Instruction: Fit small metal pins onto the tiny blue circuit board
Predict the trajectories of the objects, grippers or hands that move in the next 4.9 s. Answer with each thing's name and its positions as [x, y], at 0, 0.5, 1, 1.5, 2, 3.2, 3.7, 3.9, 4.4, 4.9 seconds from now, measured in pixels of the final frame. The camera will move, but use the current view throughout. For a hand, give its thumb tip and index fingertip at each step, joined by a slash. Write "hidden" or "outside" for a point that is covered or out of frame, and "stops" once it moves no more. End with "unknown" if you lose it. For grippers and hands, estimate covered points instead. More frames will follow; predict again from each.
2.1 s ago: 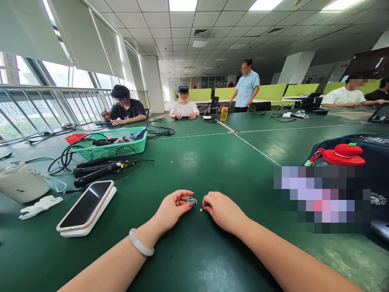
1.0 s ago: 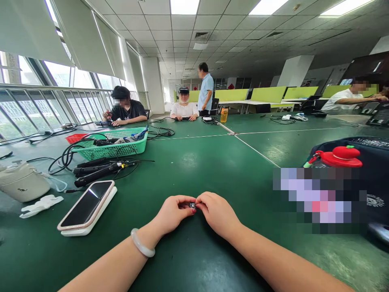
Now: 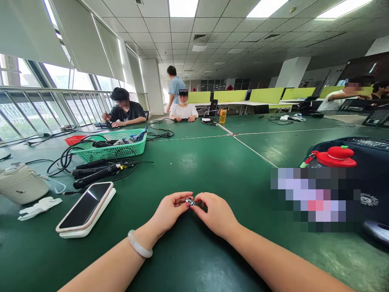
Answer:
left hand: [193, 204]/[194, 194] [190, 206]/[191, 197] [139, 188]/[143, 184] [140, 191]/[140, 189] [141, 182]/[143, 181] [193, 212]/[200, 210] [186, 201]/[191, 199] [188, 205]/[192, 198] [192, 211]/[197, 200] [192, 211]/[198, 202]
right hand: [193, 206]/[195, 206] [189, 211]/[194, 209] [202, 198]/[201, 203] [202, 201]/[200, 206] [201, 204]/[199, 209] [200, 215]/[197, 214] [196, 213]/[195, 216] [196, 213]/[196, 215] [197, 207]/[195, 204] [196, 206]/[195, 204]

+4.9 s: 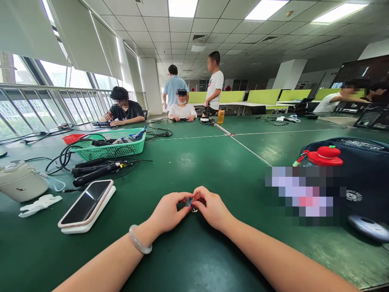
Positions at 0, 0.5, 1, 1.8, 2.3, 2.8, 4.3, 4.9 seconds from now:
tiny blue circuit board: [189, 202] [189, 200] [189, 199] [189, 200] [189, 199] [189, 201] [180, 200] [184, 199]
left hand: [190, 207]/[196, 198] [190, 206]/[196, 198] [191, 206]/[194, 195] [189, 207]/[195, 196] [188, 205]/[193, 194] [190, 207]/[194, 195] [183, 201]/[191, 197] [182, 201]/[191, 198]
right hand: [194, 202]/[193, 200] [194, 201]/[193, 198] [194, 199]/[191, 195] [193, 201]/[192, 199] [193, 201]/[189, 201] [193, 200]/[191, 203] [192, 212]/[189, 205] [193, 211]/[190, 214]

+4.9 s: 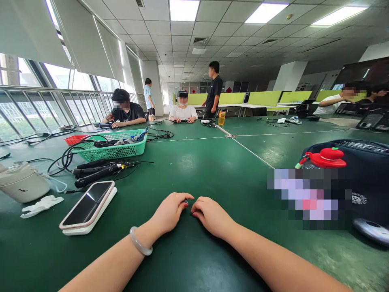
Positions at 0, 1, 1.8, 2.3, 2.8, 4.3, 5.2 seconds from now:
left hand: [184, 203]/[193, 200] [188, 209]/[194, 203] [188, 209]/[194, 205] [189, 209]/[195, 205] stops
right hand: [194, 213]/[192, 216] [195, 211]/[192, 215] [197, 206]/[191, 209] [197, 207]/[193, 211] [196, 208]/[194, 211] [195, 204]/[193, 207] [196, 203]/[192, 204]

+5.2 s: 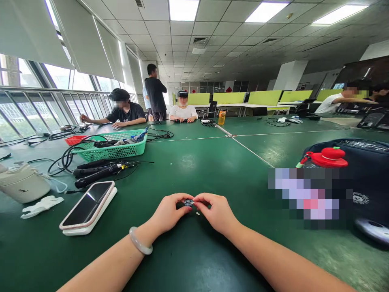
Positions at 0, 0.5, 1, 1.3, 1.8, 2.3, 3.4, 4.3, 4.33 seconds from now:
tiny blue circuit board: [189, 203] [189, 204] [186, 201] [186, 201] [186, 202] [189, 208] [179, 196] [186, 203] [186, 202]
left hand: [191, 208]/[195, 201] [192, 208]/[195, 201] [188, 205]/[191, 198] [188, 206]/[191, 199] [188, 206]/[191, 199] [194, 217]/[197, 211] [184, 200]/[184, 193] [189, 206]/[190, 200] [189, 206]/[191, 200]
right hand: [196, 203]/[192, 204] [196, 202]/[192, 204] [197, 208]/[196, 211] [196, 214]/[193, 218] [197, 216]/[196, 219] [194, 208]/[192, 212] [203, 214]/[194, 201] [202, 211]/[200, 214] [201, 210]/[200, 214]

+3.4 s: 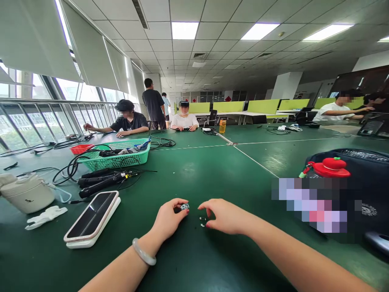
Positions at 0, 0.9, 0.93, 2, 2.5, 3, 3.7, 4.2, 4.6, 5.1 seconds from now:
tiny blue circuit board: [184, 207] [191, 214] [191, 213] [195, 216] [192, 211] [194, 214] [192, 207] [193, 211] stops
left hand: [189, 211]/[189, 204] [195, 217]/[196, 210] [195, 217]/[196, 210] [199, 224]/[201, 214] [194, 216]/[196, 207] [201, 220]/[201, 213] [196, 210]/[196, 205] [199, 215]/[198, 210] stops
right hand: [209, 225]/[199, 212] [207, 222]/[206, 226] [207, 221]/[206, 226] [201, 216]/[201, 216] [197, 228]/[194, 230] [201, 211]/[199, 215] [202, 219]/[200, 212] [205, 221]/[204, 225] [209, 219]/[202, 221] [206, 223]/[204, 224]

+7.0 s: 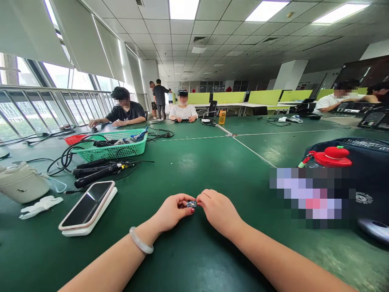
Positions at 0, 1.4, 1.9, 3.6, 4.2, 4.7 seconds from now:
tiny blue circuit board: [191, 204] [187, 204] hidden [181, 198] [180, 198] hidden
left hand: [197, 211]/[196, 203] [195, 208]/[200, 200] [146, 191]/[153, 188] [188, 200]/[189, 194] [187, 196]/[188, 194] [190, 204]/[194, 204]
right hand: [200, 202]/[200, 206] [189, 212]/[194, 211] [203, 194]/[208, 205] unknown

